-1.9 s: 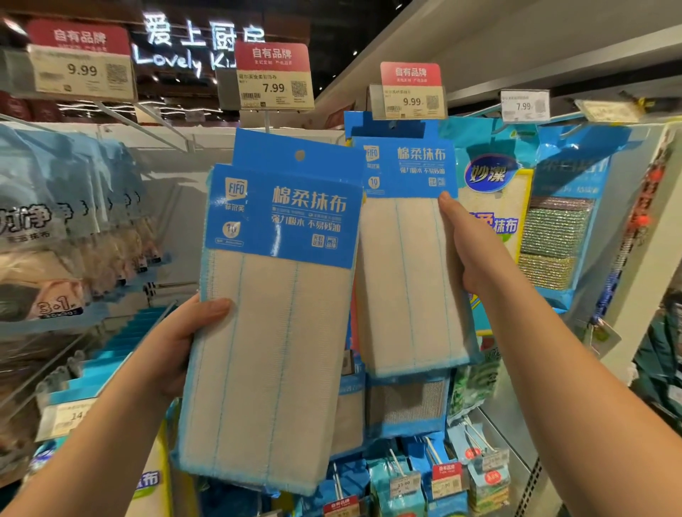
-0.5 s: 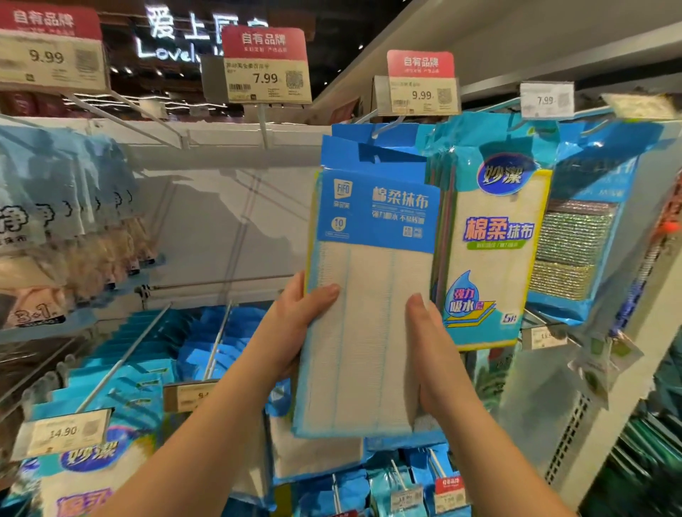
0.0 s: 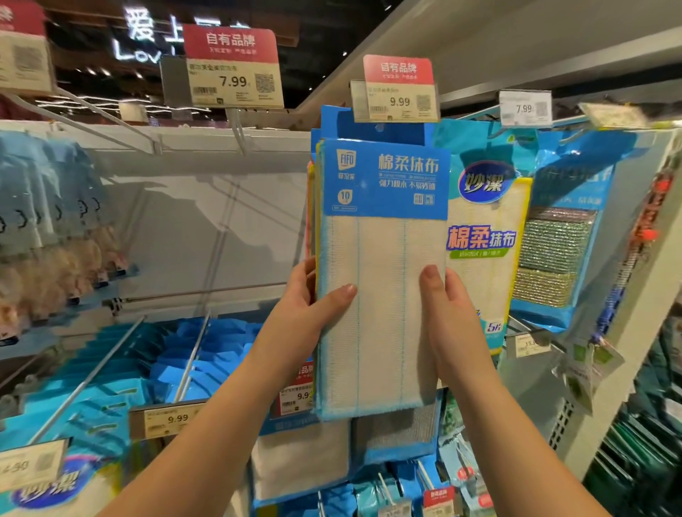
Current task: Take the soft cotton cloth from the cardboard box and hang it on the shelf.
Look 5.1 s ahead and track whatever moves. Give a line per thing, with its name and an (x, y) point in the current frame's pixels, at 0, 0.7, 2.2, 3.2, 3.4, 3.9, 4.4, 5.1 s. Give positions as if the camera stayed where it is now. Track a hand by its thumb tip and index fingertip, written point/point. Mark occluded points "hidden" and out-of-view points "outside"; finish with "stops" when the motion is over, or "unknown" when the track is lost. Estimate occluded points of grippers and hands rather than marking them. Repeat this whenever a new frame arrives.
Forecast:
soft cotton cloth pack with blue header: (382, 272) (364, 254) (342, 278) stops
left hand: (359, 287)/(332, 257) (335, 272)/(326, 269) outside unknown
right hand: (427, 267)/(414, 269) (399, 242)/(400, 255) outside unknown

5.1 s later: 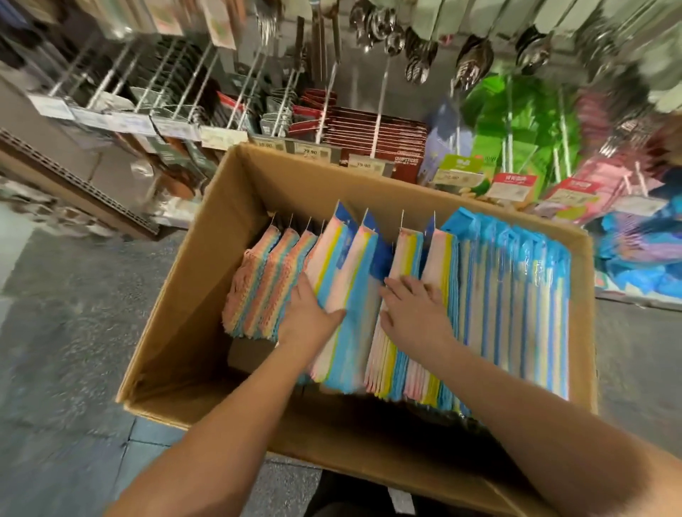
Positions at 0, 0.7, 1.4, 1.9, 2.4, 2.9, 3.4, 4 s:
soft cotton cloth pack with blue header: (352, 309) (337, 295) outside outside outside outside outside hidden
soft cotton cloth pack with blue header: (325, 272) (299, 287) (524, 325) outside outside outside outside outside
left hand: (347, 310)/(299, 270) (321, 291)/(309, 269) (568, 364)/(538, 308) outside outside outside outside unknown
right hand: (385, 310)/(384, 287) (349, 298)/(346, 268) (669, 364)/outside outside outside outside outside outside

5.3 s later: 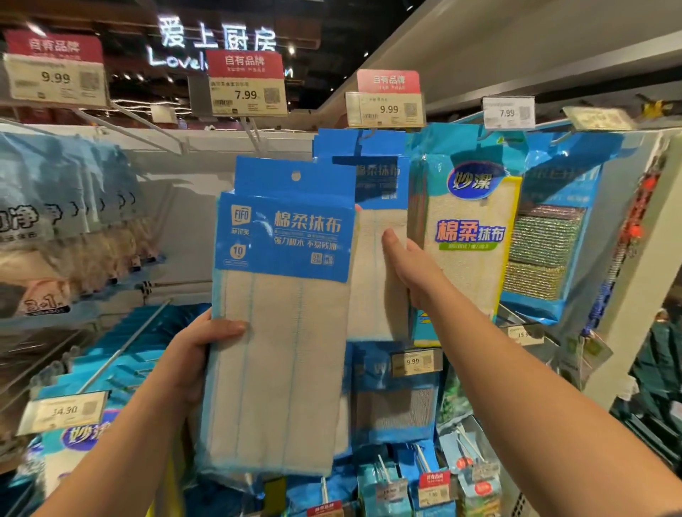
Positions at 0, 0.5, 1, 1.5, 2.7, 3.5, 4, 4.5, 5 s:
soft cotton cloth pack with blue header: (375, 243) (376, 232) (362, 144) hidden hidden hidden hidden hidden hidden
soft cotton cloth pack with blue header: (277, 318) (299, 306) (348, 290) (381, 250) (350, 226) (335, 315) hidden hidden hidden
left hand: (254, 346)/(268, 319) (277, 323)/(285, 306) (322, 309)/(320, 286) (349, 280)/(333, 257) (335, 256)/(321, 258) outside unknown
right hand: (386, 224)/(383, 236) (374, 234)/(397, 247) (381, 302)/(380, 297) (414, 261)/(417, 260) (372, 242)/(388, 259) outside unknown

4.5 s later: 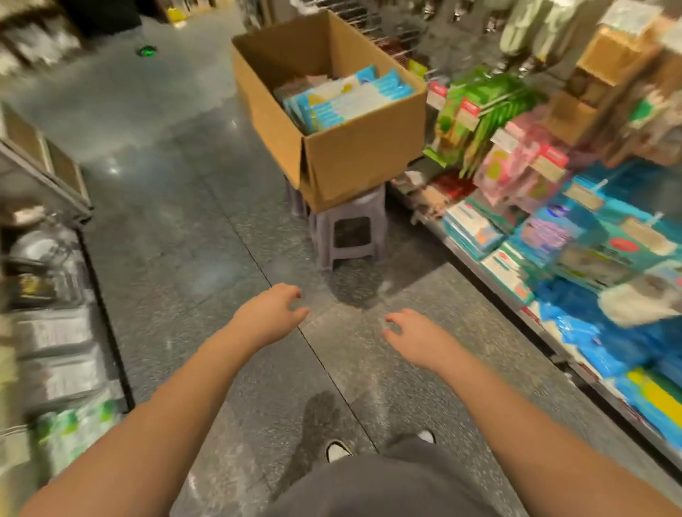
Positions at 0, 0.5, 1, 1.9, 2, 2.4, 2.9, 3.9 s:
soft cotton cloth pack with blue header: hidden (317, 92) (317, 92) (324, 87) (324, 89) (326, 86) (307, 12) (485, 241)
soft cotton cloth pack with blue header: hidden (305, 92) (305, 92) (315, 90) (315, 90) (315, 80) outside (465, 143)
left hand: (308, 305)/(302, 291) (274, 152)/(271, 152) (282, 61)/(282, 68) (317, 82)/(310, 99) (318, 85)/(313, 97) (316, 82)/(324, 86) (291, 14)/(296, 10) (450, 141)/(473, 163)
right hand: (383, 327)/(386, 314) (332, 176)/(335, 174) (320, 86)/(324, 88) (314, 82)/(332, 91) (315, 84)/(333, 92) (320, 81)/(335, 89) (305, 20)/(315, 15) (481, 236)/(485, 253)

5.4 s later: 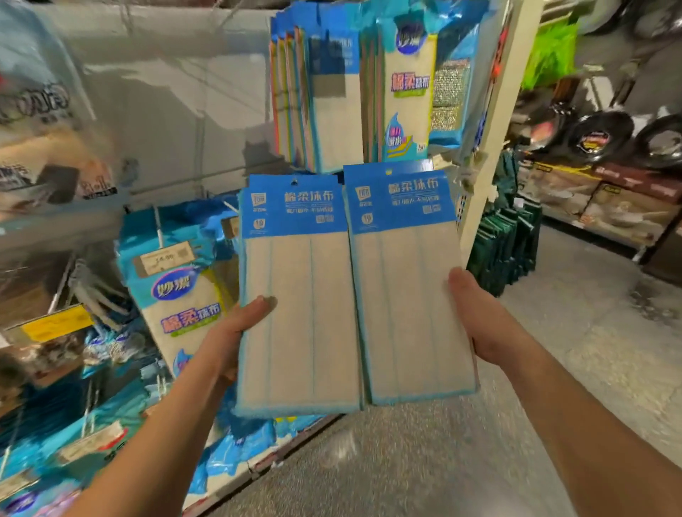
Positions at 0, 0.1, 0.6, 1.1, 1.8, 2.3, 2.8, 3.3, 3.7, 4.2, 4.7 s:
soft cotton cloth pack with blue header: (410, 282) (420, 263) (385, 183) (365, 125) (368, 95) (343, 96) (351, 85) (351, 85) hidden hidden hidden
soft cotton cloth pack with blue header: (298, 296) (329, 268) (320, 169) (304, 90) (322, 94) (337, 101) (359, 94) (376, 97) (387, 76) (386, 77) (367, 80)
left hand: (284, 291)/(287, 312) (294, 295)/(306, 287) (295, 207)/(284, 207) (292, 137)/(281, 132) (293, 148)/(289, 133) (308, 148)/(298, 138) (336, 134)/(308, 137) (348, 139)/(329, 137) (366, 108)/(337, 112) (352, 112)/(338, 113) (331, 120)/(319, 125)
right hand: (448, 263)/(438, 265) (456, 240)/(433, 246) (414, 159)/(398, 172) (384, 114)/(382, 113) (387, 71)/(380, 79) (353, 86)/(352, 96) (349, 99)/(355, 109) (383, 118)/(366, 130) (389, 104)/(383, 102) (385, 96)/(377, 101) (365, 101)/(362, 107)

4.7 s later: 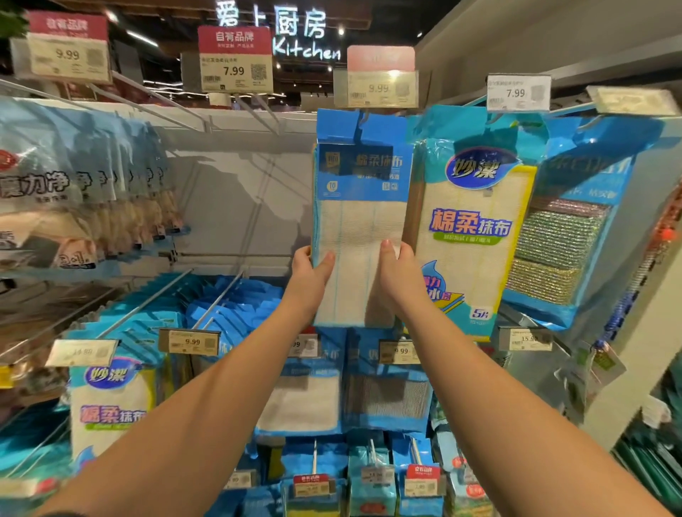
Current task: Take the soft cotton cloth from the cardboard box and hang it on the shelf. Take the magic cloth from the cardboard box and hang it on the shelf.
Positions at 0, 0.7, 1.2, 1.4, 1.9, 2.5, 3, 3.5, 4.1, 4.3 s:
soft cotton cloth pack with blue header: (359, 222) (338, 239) hidden hidden hidden hidden hidden hidden hidden hidden
left hand: (330, 252)/(320, 251) (164, 395)/(162, 386) outside unknown
right hand: (389, 238)/(396, 240) (286, 396)/(313, 369) outside outside outside outside outside outside outside outside

